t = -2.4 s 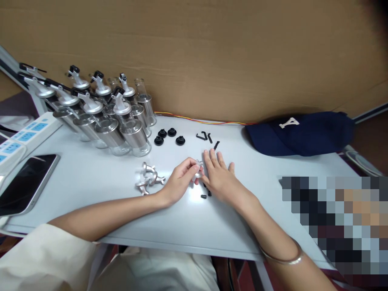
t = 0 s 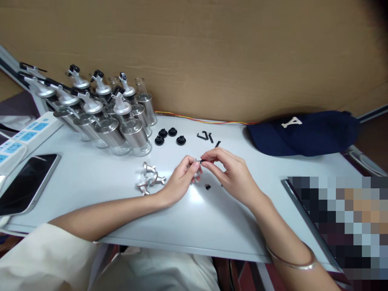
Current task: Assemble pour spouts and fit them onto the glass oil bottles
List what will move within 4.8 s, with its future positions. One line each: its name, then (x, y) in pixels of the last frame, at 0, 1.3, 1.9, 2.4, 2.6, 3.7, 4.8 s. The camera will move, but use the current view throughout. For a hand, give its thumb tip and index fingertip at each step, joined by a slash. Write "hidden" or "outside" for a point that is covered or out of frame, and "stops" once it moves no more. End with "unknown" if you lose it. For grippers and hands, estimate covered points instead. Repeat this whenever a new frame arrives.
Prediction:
silver pour spout: (198, 166) (198, 165) (199, 167) (203, 162) (207, 154) (211, 151) (215, 149)
round black stopper: (181, 141) (181, 141) (181, 141) (181, 141) (181, 141) (182, 142) (207, 147)
left hand: (199, 161)/(198, 169) (200, 163)/(197, 172) (201, 164)/(197, 171) (198, 172)/(202, 163) (183, 159)/(196, 152) (181, 143)/(183, 142) (204, 145)/(195, 146)
right hand: (204, 162)/(202, 164) (203, 164)/(195, 162) (203, 164)/(200, 165) (208, 155)/(209, 157) (215, 148)/(217, 154) (220, 145)/(222, 147) (217, 150)/(223, 151)

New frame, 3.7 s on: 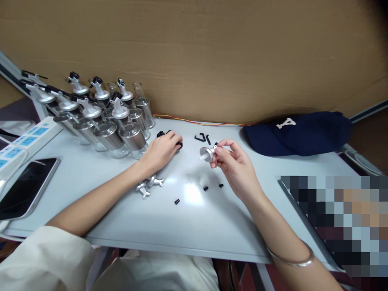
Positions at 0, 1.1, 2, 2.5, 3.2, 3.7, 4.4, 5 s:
silver pour spout: (207, 153) (210, 150) (210, 152) (209, 154) (207, 155) (207, 156) (204, 153) (200, 160)
round black stopper: (179, 145) (201, 149) (202, 151) (200, 152) (199, 153) (200, 155) (201, 156) (198, 163)
left hand: (178, 145)/(181, 144) (199, 147)/(191, 148) (200, 152)/(190, 150) (199, 153)/(188, 152) (199, 152)/(187, 154) (201, 156)/(196, 159) (202, 158)/(201, 151) (198, 170)/(198, 160)
right hand: (215, 147)/(218, 148) (212, 151)/(218, 152) (212, 152)/(215, 152) (210, 155)/(215, 157) (208, 158)/(213, 161) (200, 159)/(198, 153) (205, 160)/(198, 149) (201, 167)/(200, 159)

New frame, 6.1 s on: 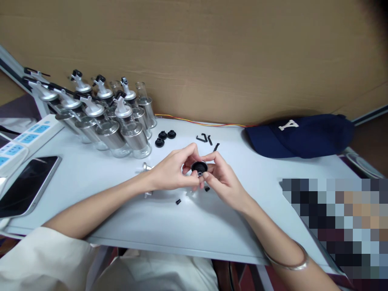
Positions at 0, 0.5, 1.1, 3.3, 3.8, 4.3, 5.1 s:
silver pour spout: (199, 165) (203, 160) (205, 159) (205, 157) (213, 151) (235, 144) (280, 162)
round black stopper: (199, 168) (202, 164) (205, 163) (206, 163) (214, 157) (237, 150) (259, 166)
glass oil bottle with steel sleeve: (145, 109) (145, 109) (145, 109) hidden hidden (209, 154) (212, 190)
left hand: (200, 177)/(195, 167) (205, 160)/(202, 163) (201, 168)/(210, 160) unknown
right hand: (202, 171)/(201, 166) (207, 166)/(201, 160) (208, 166)/(206, 157) (202, 164)/(207, 158) (210, 159)/(211, 151) (234, 153)/(235, 144) (247, 180)/(291, 162)

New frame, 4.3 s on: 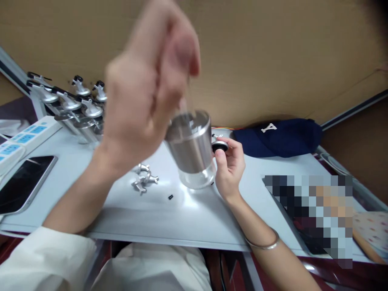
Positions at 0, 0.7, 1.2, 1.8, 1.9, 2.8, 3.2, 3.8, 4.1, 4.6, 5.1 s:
silver pour spout: (218, 141) (244, 151) (231, 150) (219, 149) (219, 146) (218, 148) (216, 151) (221, 150) (222, 146) (155, 35) (148, 56)
small black spout cap: hidden (258, 138) (240, 137) (224, 137) (224, 134) (218, 134) (216, 139) (221, 136) (225, 131) (146, 19) (145, 47)
round black stopper: (220, 147) (233, 157) (221, 157) (209, 158) (210, 158) (213, 164) hidden hidden hidden hidden hidden
glass oil bottle with steel sleeve: (191, 145) (198, 181) (201, 179) (199, 179) (197, 180) (198, 179) (198, 180) (200, 181) (201, 179) (165, 101) (151, 101)
left hand: (181, 52)/(200, 78) (220, 161)/(220, 163) (224, 168)/(226, 163) (227, 167)/(229, 158) (228, 160)/(230, 157) (217, 152)/(218, 169) (214, 155)/(219, 165) (215, 156)/(220, 167) (228, 162)/(224, 159) (167, 71)/(168, 68) (160, 81)/(155, 72)
right hand: (218, 149)/(218, 142) (226, 170)/(253, 151) unknown

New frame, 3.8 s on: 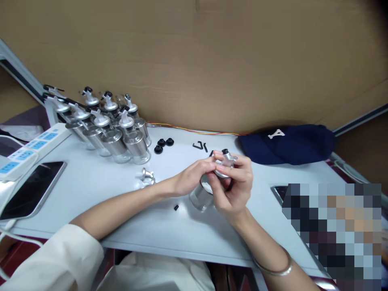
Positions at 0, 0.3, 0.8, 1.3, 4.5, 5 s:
silver pour spout: (225, 164) (223, 162) (164, 83) (155, 83) (138, 96) (138, 96)
small black spout cap: (225, 151) (225, 150) (158, 70) (153, 74) (133, 88) (133, 88)
glass oil bottle with steel sleeve: (204, 192) (204, 191) (171, 121) (157, 115) (144, 120) (144, 120)
silver pour spout: (153, 188) (153, 188) (153, 188) (153, 188) (194, 199) (191, 194)
left hand: (219, 166)/(225, 177) (233, 174)/(229, 169) (171, 82)/(172, 79) (164, 90)/(159, 83) unknown
right hand: (211, 174)/(213, 170) (215, 176)/(231, 162) (229, 173)/(240, 157) (228, 170)/(232, 156) (204, 195)/(200, 208) (200, 180)/(205, 198)

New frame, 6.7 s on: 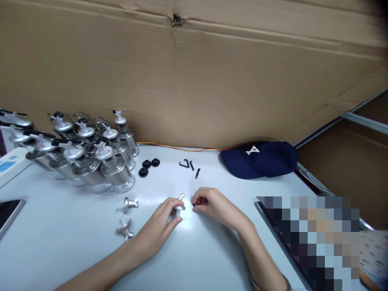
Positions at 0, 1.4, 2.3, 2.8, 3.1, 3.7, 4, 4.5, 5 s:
small black spout cap: (195, 204) (184, 195) (187, 199) (187, 199) (187, 199) (184, 195) (183, 194) (191, 196) (195, 195)
left hand: (178, 217)/(184, 209) (172, 217)/(181, 208) (178, 223)/(182, 218) (178, 220)/(182, 217) (179, 218)/(184, 218) (176, 218)/(180, 211) (175, 215)/(180, 208) (172, 213)/(181, 204) (150, 186)/(151, 174)
right hand: (195, 208)/(193, 207) (188, 196)/(182, 197) (186, 197)/(176, 199) (187, 198)/(178, 200) (186, 197)/(180, 199) (183, 192)/(175, 197) (193, 186)/(188, 187) (182, 198)/(179, 202) (187, 196)/(185, 199)

